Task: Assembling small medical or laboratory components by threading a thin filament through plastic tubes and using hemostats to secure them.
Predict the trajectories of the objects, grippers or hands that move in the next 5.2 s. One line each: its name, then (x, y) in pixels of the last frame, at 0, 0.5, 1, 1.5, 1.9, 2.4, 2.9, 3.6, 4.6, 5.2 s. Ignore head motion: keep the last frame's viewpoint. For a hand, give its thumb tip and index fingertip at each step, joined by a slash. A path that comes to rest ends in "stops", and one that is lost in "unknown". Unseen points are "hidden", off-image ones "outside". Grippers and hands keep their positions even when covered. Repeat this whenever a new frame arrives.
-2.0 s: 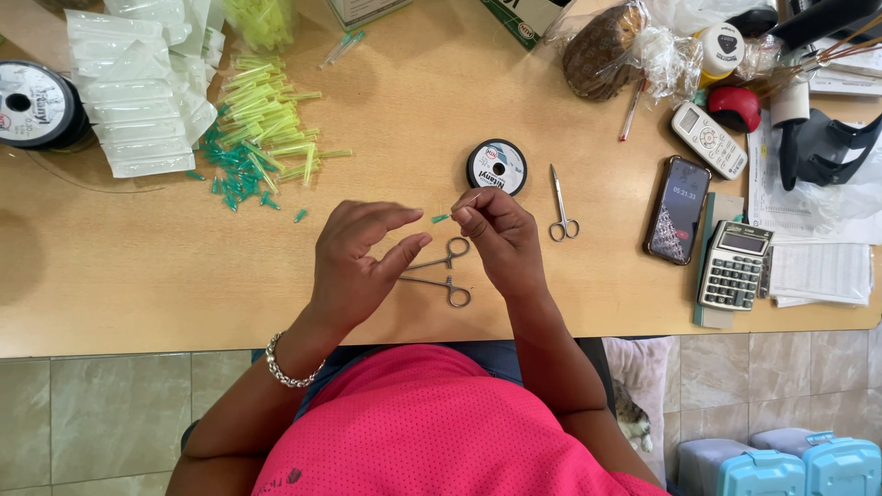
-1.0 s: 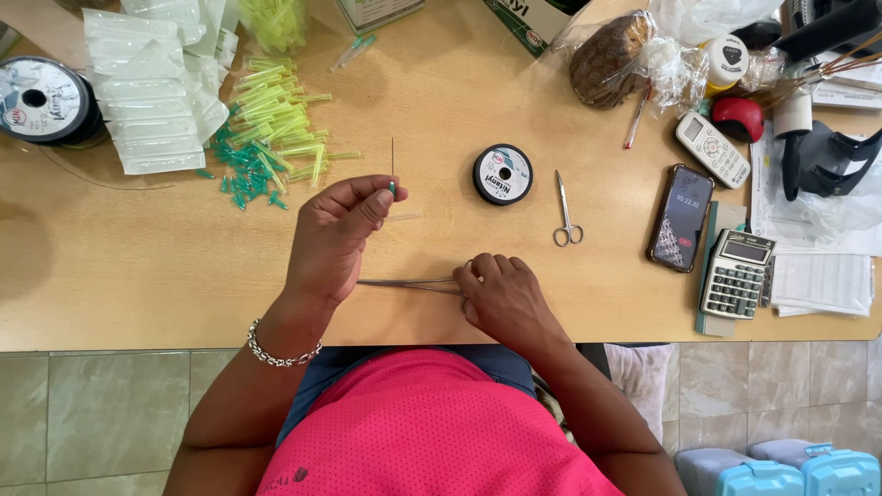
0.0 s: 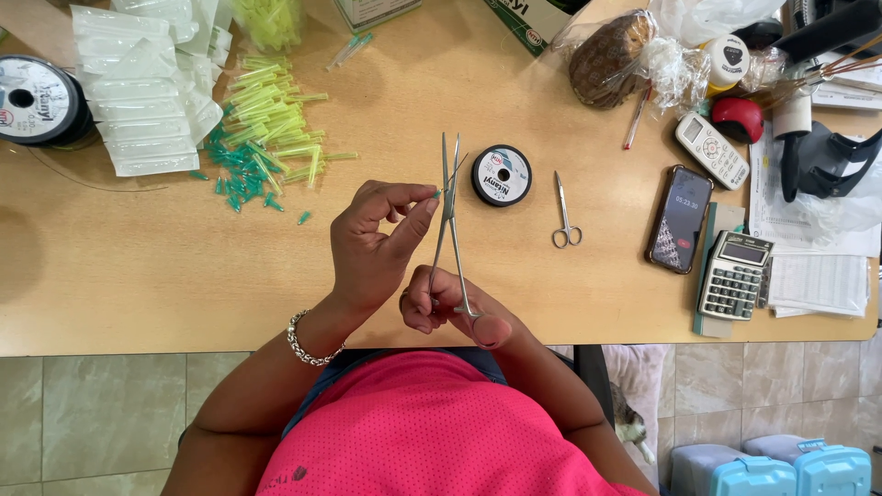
thin needle with teal hub: (451, 176) (452, 177) (456, 182) (456, 183) (458, 194) (457, 193) (459, 195) (458, 204) (452, 209) (452, 209)
left hand: (435, 203)/(429, 190) (437, 205)/(433, 194) (437, 206)/(436, 196) (437, 206)/(437, 202) (437, 208)/(437, 204) (438, 211)/(439, 206) stops
right hand: (515, 339)/(419, 312) (515, 338)/(423, 312) (509, 344)/(421, 312) (490, 337)/(431, 315) (502, 344)/(424, 314) (486, 339)/(439, 316) (500, 347)/(429, 320) (485, 352)/(432, 320) (475, 351)/(428, 318) (459, 341)/(440, 319)

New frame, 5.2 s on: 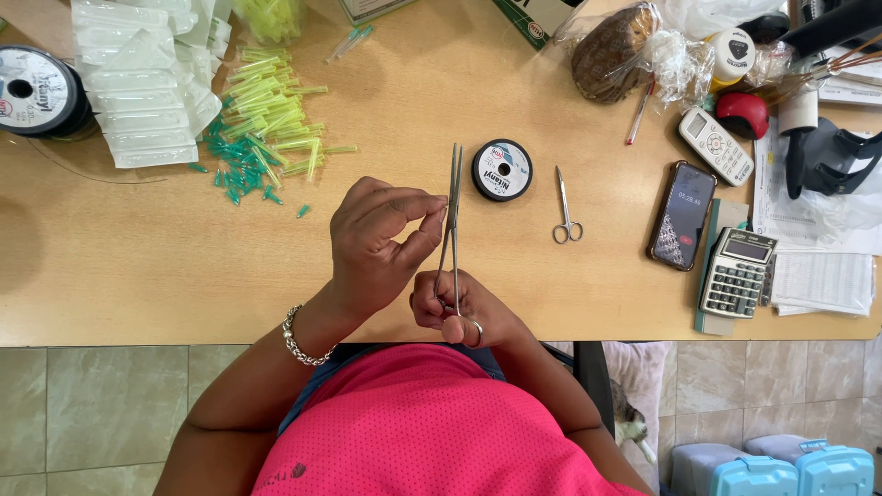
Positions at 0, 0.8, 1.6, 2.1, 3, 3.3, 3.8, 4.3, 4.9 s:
steel hemostat forceps: (451, 238) (449, 241) (449, 242) (449, 243) (581, 209) (579, 209) (470, 245) (456, 243) (457, 244)
thin needle with teal hub: (452, 201) (450, 204) (450, 205) (450, 206) (455, 224) (454, 224) (449, 185) (458, 209) (459, 207)
left hand: (436, 206)/(441, 205) (434, 209)/(436, 208) (435, 211)/(437, 210) (435, 209)/(438, 208) (448, 233)/(448, 228) (447, 233)/(452, 219) (428, 207)/(438, 198) (444, 218)/(451, 203) (445, 214)/(455, 204)
right hand: (458, 335)/(439, 313) (465, 346)/(428, 315) (463, 341)/(436, 316) (453, 341)/(435, 318) (463, 222)/(504, 228) (464, 219)/(504, 225) (459, 334)/(438, 305) (463, 354)/(425, 318) (458, 348)/(432, 322)

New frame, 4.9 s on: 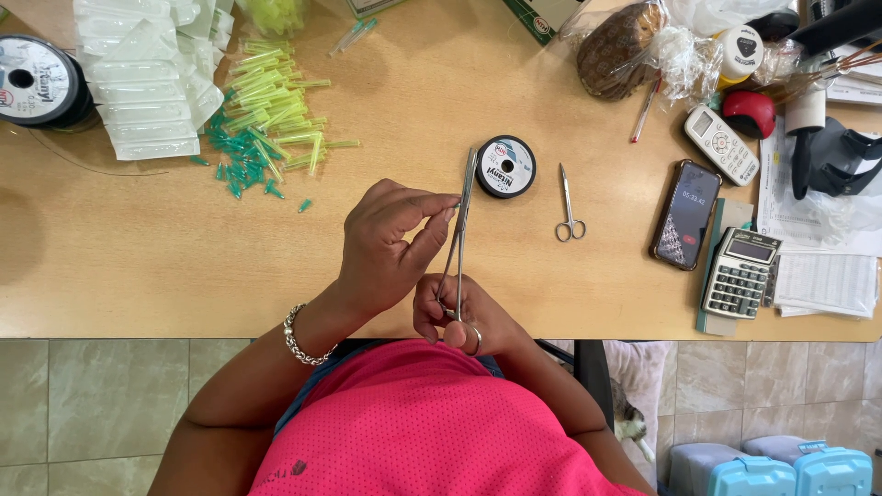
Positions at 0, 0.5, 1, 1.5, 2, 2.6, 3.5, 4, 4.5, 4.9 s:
steel hemostat forceps: (459, 240) (462, 244) (464, 244) (465, 252) (469, 258) (585, 216) (812, 235) (560, 177) (449, 221) (411, 243)
thin needle with teal hub: (462, 203) (463, 210) (465, 211) (465, 218) (463, 221) (456, 220) hidden hidden hidden hidden
left hand: (447, 209)/(457, 199) (447, 217)/(456, 209) (449, 219)/(459, 211) (450, 226)/(460, 218) (451, 228)/(459, 217) (446, 227)/(451, 220) (90, 188)/(95, 179) (251, 175)/(249, 161) (427, 236)/(429, 236) (421, 261)/(417, 262)
right hand: (458, 345)/(433, 318) (467, 353)/(434, 321) (461, 349)/(443, 322) (477, 366)/(440, 325) (470, 370)/(432, 316) (464, 221)/(505, 225) (783, 185)/(786, 218) (479, 203)/(515, 203) (442, 253)/(457, 229) (442, 258)/(449, 244)

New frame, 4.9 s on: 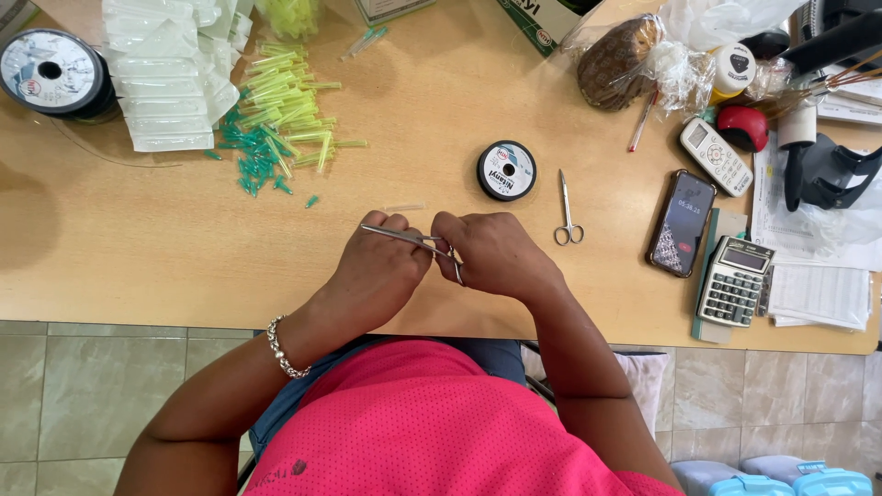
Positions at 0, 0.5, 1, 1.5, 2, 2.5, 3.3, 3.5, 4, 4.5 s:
steel hemostat forceps: (413, 241) (580, 215) (540, 261) (485, 254) (474, 250) (480, 252) (573, 173) (568, 173) stops
thin needle with teal hub: hidden (462, 227) (502, 198) (475, 203) (473, 222) (478, 225) (457, 234) stops
left hand: (423, 259)/(419, 260) (456, 232)/(457, 223) (497, 204)/(498, 198) (476, 213)/(473, 205) (465, 235)/(468, 220) (467, 237)/(469, 224) (450, 239)/(453, 229) stops
right hand: (443, 256)/(451, 242) (492, 254)/(520, 246) (568, 369)/(522, 337) (516, 352)/(456, 325) (523, 354)/(450, 330) (525, 356)/(452, 326) (465, 218)/(506, 210) (459, 221)/(501, 213) (462, 222)/(502, 212) (463, 214)/(500, 205)

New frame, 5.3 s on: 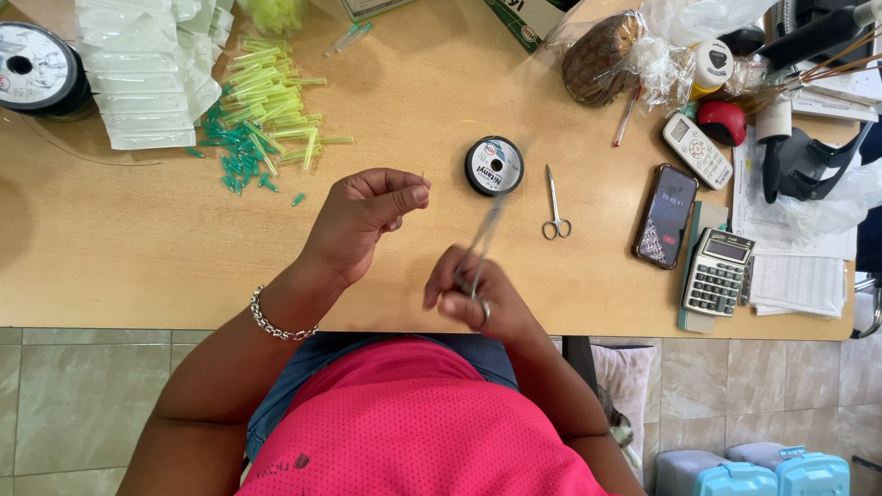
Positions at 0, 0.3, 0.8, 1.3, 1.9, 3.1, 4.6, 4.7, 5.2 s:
steel hemostat forceps: (485, 234) (567, 185) (563, 179) (563, 176) (557, 177) (555, 184) (452, 239) stops
thin needle with teal hub: (429, 186) (448, 217) (452, 229) (452, 229) (453, 229) (454, 227) (453, 203) stops
thin nylon filament: hidden hidden (455, 217) (456, 217) (455, 221) (456, 220) (468, 183) stops
left hand: (426, 191)/(425, 184) (449, 231)/(446, 219) (447, 240)/(447, 228) (448, 241)/(447, 229) (447, 241)/(448, 228) (449, 240)/(449, 227) (445, 218)/(444, 208) stops
right hand: (437, 305)/(439, 287) (460, 208)/(498, 206) (457, 215)/(496, 205) (458, 214)/(498, 200) (456, 217)/(494, 205) (454, 213)/(492, 203) (494, 337)/(424, 311) stops

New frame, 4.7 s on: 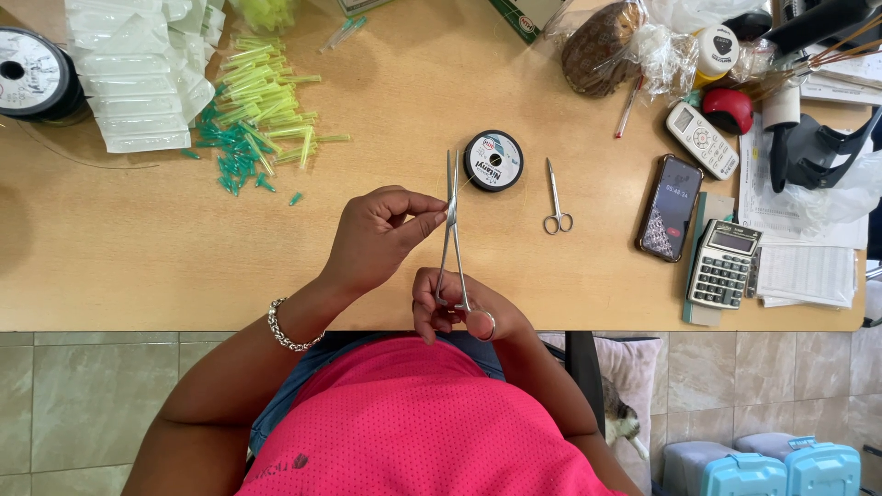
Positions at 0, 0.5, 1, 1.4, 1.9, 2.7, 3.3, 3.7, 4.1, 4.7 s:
thin needle with teal hub: (451, 203) (449, 200) (445, 198) (444, 197) (428, 180) (441, 196) stops
thin nylon filament: (466, 182) (464, 182) (462, 180) (459, 179) (454, 168) (461, 174) stops
left hand: (441, 217)/(443, 208) (438, 213)/(443, 202) (432, 208)/(438, 201) (429, 204)/(434, 201) (423, 195)/(431, 188) (429, 209)/(437, 203) stops
right hand: (495, 335)/(426, 310) (496, 335)/(428, 312) (468, 321)/(449, 319) (489, 311)/(456, 310) (481, 330)/(421, 310) (507, 313)/(427, 306) (499, 315)/(435, 309) (490, 310)/(438, 309) (495, 318)/(439, 310) (472, 310)/(445, 312)

